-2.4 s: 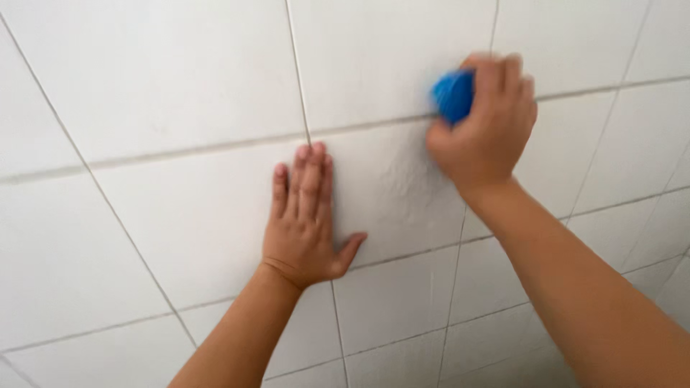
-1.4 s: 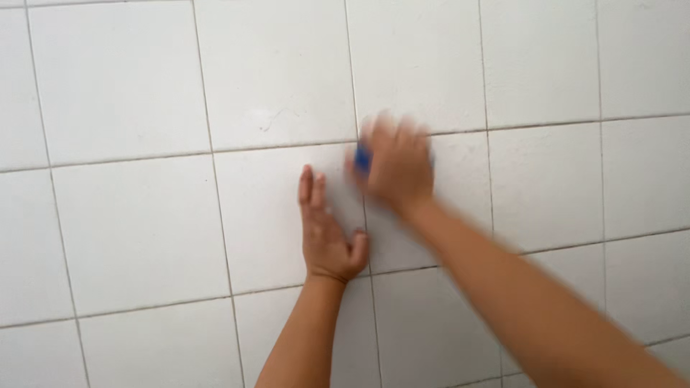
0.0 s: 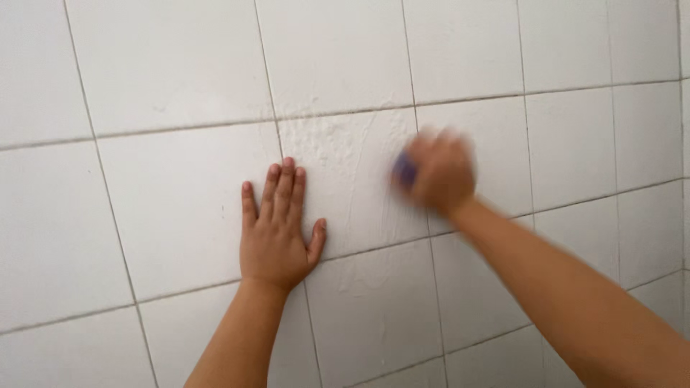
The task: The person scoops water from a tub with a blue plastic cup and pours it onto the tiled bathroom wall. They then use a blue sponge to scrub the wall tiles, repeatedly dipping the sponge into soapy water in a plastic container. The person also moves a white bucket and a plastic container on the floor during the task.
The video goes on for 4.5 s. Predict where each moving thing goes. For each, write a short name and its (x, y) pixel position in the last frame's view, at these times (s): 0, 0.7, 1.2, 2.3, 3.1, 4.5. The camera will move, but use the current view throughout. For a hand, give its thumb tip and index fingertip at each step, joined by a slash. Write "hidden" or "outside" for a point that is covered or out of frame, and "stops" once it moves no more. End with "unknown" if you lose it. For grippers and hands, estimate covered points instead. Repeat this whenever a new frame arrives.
blue scrubbing sponge: (415, 170) (357, 174) (358, 162) (342, 197) outside (385, 284)
left hand: (321, 221)/(299, 170) (279, 237)/(268, 200) (272, 261)/(270, 226) (279, 280)/(285, 252) (299, 313)/(308, 287) (318, 339)/(326, 294)
right hand: (395, 178)/(408, 163) (326, 180)/(344, 171) (325, 162)/(342, 157) (315, 206)/(330, 201) (338, 381)/(348, 372) (368, 291)/(383, 289)

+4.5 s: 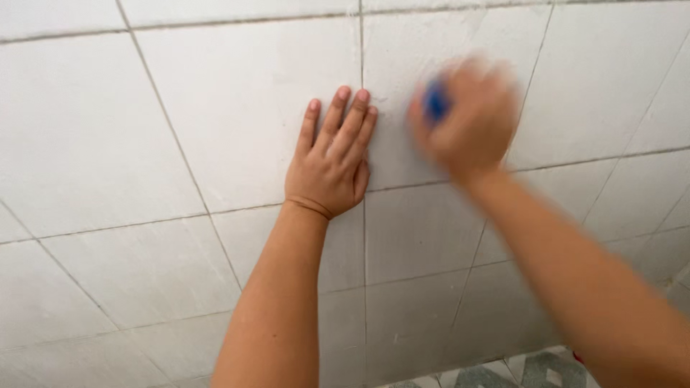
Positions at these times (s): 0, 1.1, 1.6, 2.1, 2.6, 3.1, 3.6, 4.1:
blue scrubbing sponge: (444, 102) outside (505, 157) (538, 191) (520, 230) (553, 135) (581, 114) (570, 129)
left hand: (356, 153)/(371, 104) (456, 80)/(479, 12) (448, 98)/(465, 25) (523, 42)/outside (498, 65)/outside (518, 83)/(559, 12) (521, 90)/(558, 24) (548, 89)/(591, 23)
right hand: (420, 110)/(439, 109) outside (493, 150)/(508, 130) (525, 174)/(542, 156) (498, 214)/(511, 199) (547, 120)/(573, 101) (557, 114)/(612, 91) (552, 135)/(601, 105)

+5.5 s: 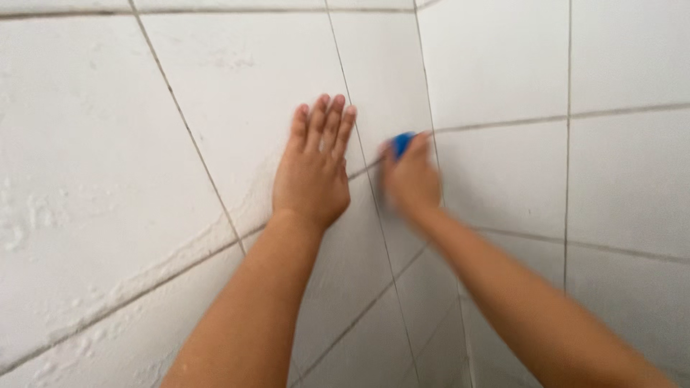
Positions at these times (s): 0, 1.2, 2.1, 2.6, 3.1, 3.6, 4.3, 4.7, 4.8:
blue scrubbing sponge: (402, 153) (425, 133) (461, 93) (477, 182) (414, 274) (399, 264) (382, 293) (380, 314) (393, 311)
left hand: (345, 160)/(351, 108) (352, 169)/(335, 112) (360, 167)/(343, 99) (359, 165)/(341, 96) (362, 160)/(342, 95) (385, 250)/(389, 200) (349, 330)/(351, 285) (364, 353)/(355, 308) (368, 356)/(354, 310)
right hand: (393, 143)/(422, 135) (415, 97)/(449, 93) (441, 88)/(447, 62) (453, 173)/(451, 152) (404, 271)/(419, 257) (399, 252)/(415, 232) (379, 291)/(398, 274) (382, 305)/(399, 291) (390, 304)/(404, 290)

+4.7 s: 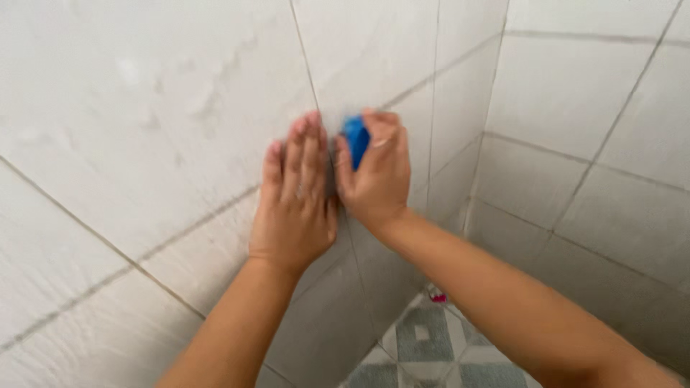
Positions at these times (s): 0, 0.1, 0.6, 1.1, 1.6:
blue scrubbing sponge: (357, 142) (376, 139) (407, 188) (382, 223) (279, 288)
left hand: (334, 192)/(319, 131) (339, 197)/(320, 138) (344, 256)/(329, 210) (340, 273)/(323, 234) (299, 301)/(254, 275)
right hand: (359, 129)/(385, 108) (371, 128)/(393, 109) (393, 179)/(409, 168) (369, 219)/(386, 206) (285, 273)/(309, 252)

